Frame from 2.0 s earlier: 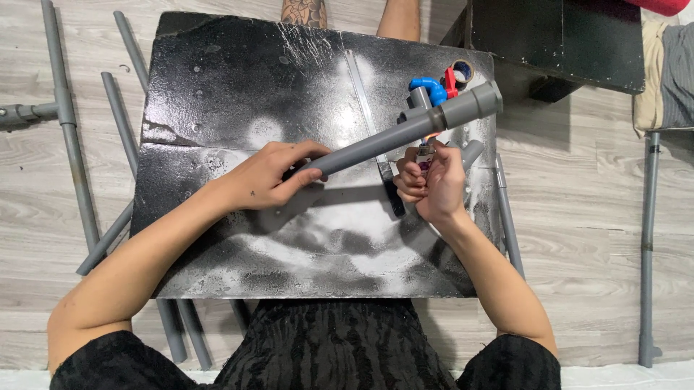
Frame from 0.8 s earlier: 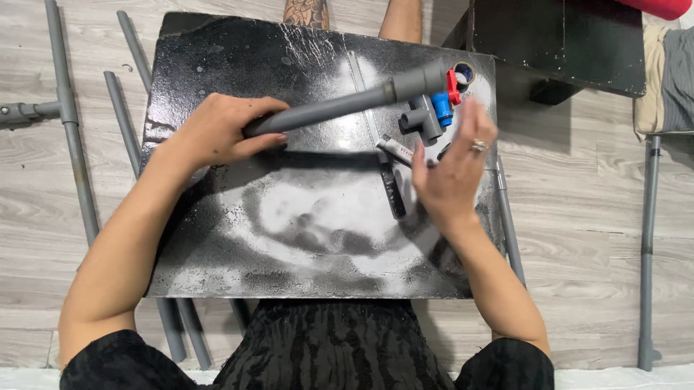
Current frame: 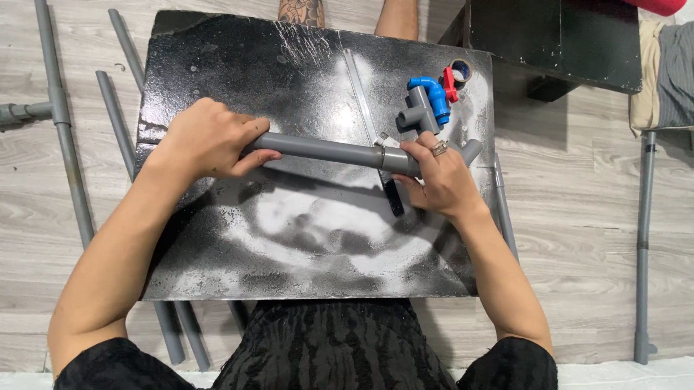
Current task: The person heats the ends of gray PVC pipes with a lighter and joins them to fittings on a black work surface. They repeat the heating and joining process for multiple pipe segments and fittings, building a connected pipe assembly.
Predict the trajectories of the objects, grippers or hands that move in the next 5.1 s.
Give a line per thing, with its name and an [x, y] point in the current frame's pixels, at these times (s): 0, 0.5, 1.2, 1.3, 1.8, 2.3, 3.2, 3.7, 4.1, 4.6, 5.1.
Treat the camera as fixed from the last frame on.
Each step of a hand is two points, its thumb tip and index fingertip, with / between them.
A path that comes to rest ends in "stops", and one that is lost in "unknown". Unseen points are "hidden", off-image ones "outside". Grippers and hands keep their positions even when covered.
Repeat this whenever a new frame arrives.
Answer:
gray PVC pipe with reducer coupling: [317, 149] [317, 152] [315, 149] [314, 150] [313, 158] [313, 158] [316, 145] [314, 82] [293, 117] stops
left hand: [272, 152]/[247, 138] [273, 151]/[246, 137] [275, 145]/[245, 127] [274, 145]/[245, 129] [264, 139]/[257, 135] [261, 129]/[259, 137] [280, 135]/[286, 115] [282, 103]/[277, 70] [286, 109]/[301, 102] [285, 120]/[300, 112] [285, 114]/[300, 106]
right hand: [392, 172]/[401, 143] [394, 180]/[402, 151] [394, 167]/[406, 128] [393, 161]/[406, 134] [404, 157]/[410, 168] [405, 161]/[411, 171] [406, 151]/[414, 162] [375, 167]/[385, 169] [359, 190]/[372, 179] stops

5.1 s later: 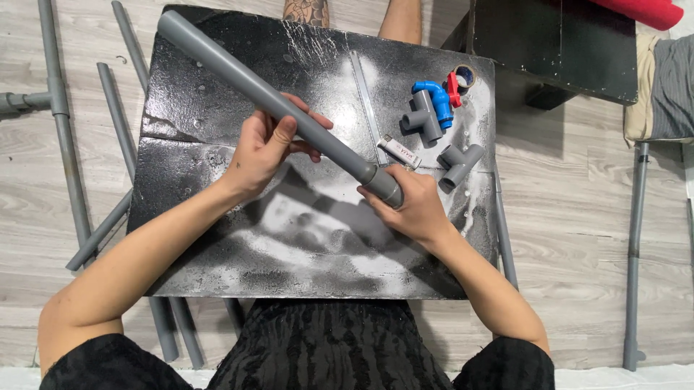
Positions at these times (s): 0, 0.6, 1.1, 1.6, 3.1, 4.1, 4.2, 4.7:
gray PVC pipe with reducer coupling: [299, 120] [289, 111] [296, 108] [369, 97] [271, 75] [257, 36] [245, 34] [222, 67]
gray PVC pipe with tee fitting: [504, 236] [504, 236] [504, 236] [504, 236] [504, 236] [599, 157] [524, 177] [485, 200]
left hand: [293, 114]/[307, 107] [260, 84]/[274, 84] [248, 84]/[277, 79] [262, 97]/[277, 86] [299, 142]/[299, 96] [315, 99]/[297, 68] [315, 92]/[288, 63] [322, 111]/[289, 91]
right hand: [364, 193]/[378, 179] [374, 190]/[387, 159] [409, 153]/[425, 122] [418, 149]/[437, 100] [525, 209]/[538, 197] [567, 195]/[571, 177] [505, 190]/[523, 182] [467, 203]/[487, 186]

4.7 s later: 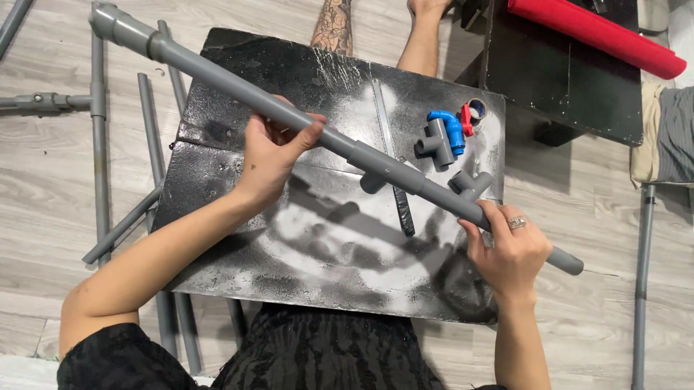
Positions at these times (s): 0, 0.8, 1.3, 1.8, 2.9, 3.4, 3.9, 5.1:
gray PVC pipe with reducer coupling: [230, 85] [232, 92] [270, 138] [275, 177] [271, 180] [237, 151] [155, 97] [132, 118]
gray PVC pipe with tee fitting: [466, 209] [467, 202] [488, 212] [509, 229] [501, 235] [481, 204] [376, 165] [372, 145]
left hand: [319, 126]/[291, 107] [298, 117]/[312, 114] [306, 139]/[307, 118] [308, 195]/[309, 178] [313, 180]/[307, 177] [363, 193]/[362, 151] [269, 135]/[252, 105] [307, 146]/[318, 125]
right hand: [460, 217]/[480, 201] [466, 209]/[480, 196] [481, 211]/[494, 198] [427, 218]/[438, 191] [400, 223]/[429, 207] [383, 190]/[406, 170] [463, 196]/[478, 178] [475, 157]/[519, 117]

